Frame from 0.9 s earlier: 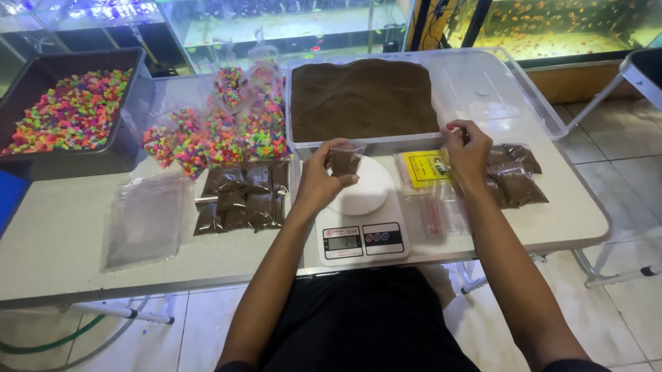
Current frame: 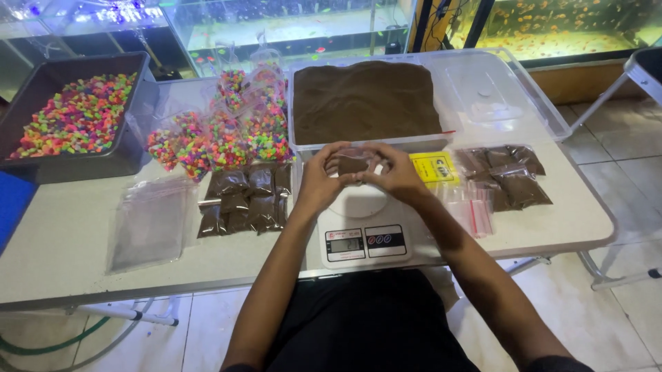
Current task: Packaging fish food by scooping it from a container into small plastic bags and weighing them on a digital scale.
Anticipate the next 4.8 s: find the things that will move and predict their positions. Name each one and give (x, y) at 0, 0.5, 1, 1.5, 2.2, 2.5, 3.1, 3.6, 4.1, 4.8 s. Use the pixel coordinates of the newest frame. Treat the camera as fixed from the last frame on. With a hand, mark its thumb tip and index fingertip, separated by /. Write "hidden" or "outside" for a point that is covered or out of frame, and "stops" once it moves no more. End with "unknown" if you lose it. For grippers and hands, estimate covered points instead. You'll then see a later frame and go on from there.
left hand: (358, 180)/(349, 143) (356, 183)/(352, 153) (359, 178)/(349, 145) (361, 170)/(352, 149) (345, 155)/(342, 144) (348, 158)/(347, 153) (355, 163)/(352, 161) stops
right hand: (357, 175)/(358, 144) (357, 175)/(361, 153) (360, 176)/(362, 153) (358, 171)/(360, 161) (361, 174)/(366, 165) (358, 177)/(360, 153) (354, 168)/(356, 162) (353, 166)/(357, 164) (360, 165)/(364, 163) (373, 164)/(377, 162)

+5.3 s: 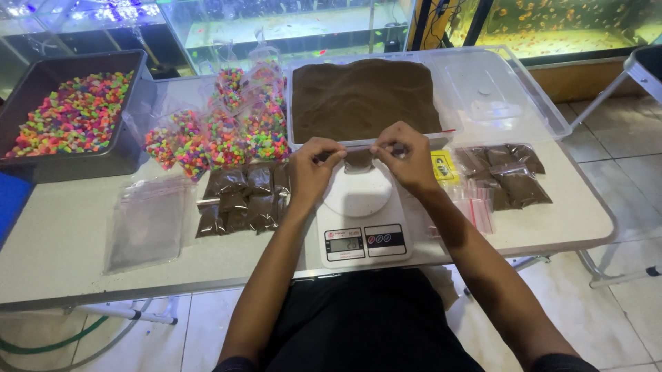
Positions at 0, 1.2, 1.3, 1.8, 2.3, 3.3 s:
small zip bag of brown fish food: (358, 159) (360, 183) (360, 183) (360, 183) (360, 183) (387, 210)
left hand: (346, 154)/(344, 151) (331, 214)/(326, 180) (315, 216)/(311, 187) (308, 207)/(296, 186) (350, 206)/(349, 184) (378, 205)/(376, 197)
right hand: (370, 150)/(375, 149) (455, 210)/(456, 212) (457, 211)/(458, 212) (450, 213)/(452, 211) (449, 216)/(451, 214) (377, 229)/(379, 211)

